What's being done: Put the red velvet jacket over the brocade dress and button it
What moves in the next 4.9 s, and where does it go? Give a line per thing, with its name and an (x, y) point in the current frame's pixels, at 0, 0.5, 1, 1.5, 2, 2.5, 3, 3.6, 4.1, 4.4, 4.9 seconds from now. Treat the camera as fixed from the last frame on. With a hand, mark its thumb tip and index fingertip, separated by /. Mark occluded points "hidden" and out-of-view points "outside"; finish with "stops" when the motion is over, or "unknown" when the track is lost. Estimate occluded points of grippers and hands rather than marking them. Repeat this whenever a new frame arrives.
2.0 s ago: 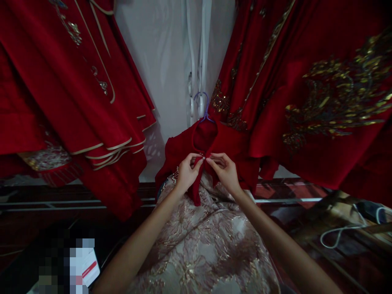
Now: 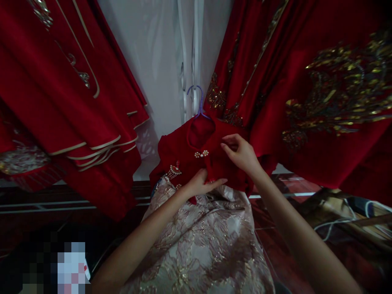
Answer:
left hand: (226, 180)/(224, 178) (230, 189)/(226, 206) (201, 169)/(199, 168) (190, 176)/(189, 175) (184, 174)/(180, 169) (183, 171)/(182, 167) (182, 185)/(182, 176) (182, 192)/(183, 189) (186, 191)/(186, 186) stops
right hand: (221, 145)/(223, 139) (216, 146)/(222, 129) (223, 146)/(221, 145) (195, 182)/(196, 175) (190, 170)/(189, 166) (186, 168)/(185, 165) (199, 176)/(195, 175) (200, 190)/(201, 191) (191, 192)/(193, 190) (190, 189)/(190, 187) (188, 187)/(189, 187)

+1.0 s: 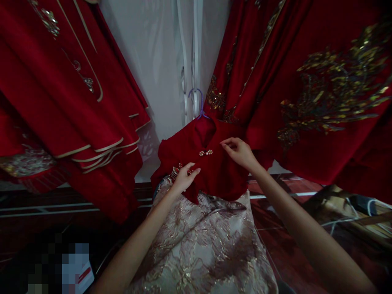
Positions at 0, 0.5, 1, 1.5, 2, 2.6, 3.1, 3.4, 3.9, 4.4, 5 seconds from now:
left hand: (201, 169)/(200, 168) (191, 176)/(190, 175) (185, 174)/(181, 170) (184, 171)/(183, 168) (183, 185)/(184, 176) (184, 192)/(185, 189) (188, 191)/(187, 186) (188, 190)/(188, 186) (186, 189)/(187, 187) (188, 190)/(189, 188) (113, 224)/(108, 223)
right hand: (223, 146)/(220, 145) (196, 182)/(197, 175) (191, 170)/(190, 167) (187, 168)/(186, 165) (200, 176)/(196, 175) (201, 190)/(202, 190) (193, 192)/(195, 190) (191, 188)/(191, 186) (190, 187)/(191, 187) (190, 188)/(191, 187) (211, 191)/(209, 176)

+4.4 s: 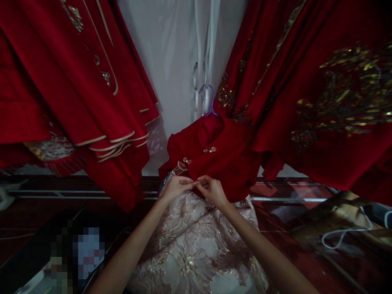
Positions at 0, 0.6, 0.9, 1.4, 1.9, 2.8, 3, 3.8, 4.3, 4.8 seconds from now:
left hand: (194, 185)/(195, 183) (123, 211)/(118, 209) (127, 210)/(121, 204) (187, 175)/(184, 168) (197, 189)/(194, 179) (198, 188)/(197, 185) (199, 188)/(197, 186) (195, 182)/(193, 176) (192, 165)/(195, 162) (202, 158)/(205, 160)
right hand: (197, 183)/(197, 182) (217, 187)/(215, 173) (218, 185)/(217, 172) (206, 187)/(206, 174) (211, 185)/(208, 178) (202, 188)/(201, 183) (201, 187)/(201, 183) (202, 186)/(202, 184) (208, 193)/(206, 191) (212, 199)/(210, 196)

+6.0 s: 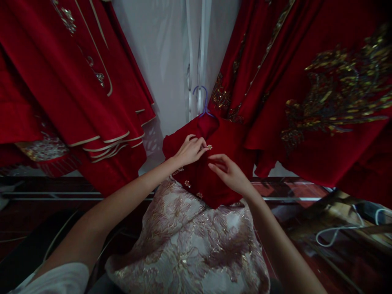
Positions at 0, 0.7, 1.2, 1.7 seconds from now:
red velvet jacket: (209, 158) (207, 148) (208, 138) (206, 154)
left hand: (207, 149)/(206, 147) (181, 159)/(183, 160) (170, 146)/(172, 147) (163, 154)/(169, 153)
right hand: (211, 165)/(210, 159) (221, 137)/(234, 131) (236, 123)/(246, 126) unknown

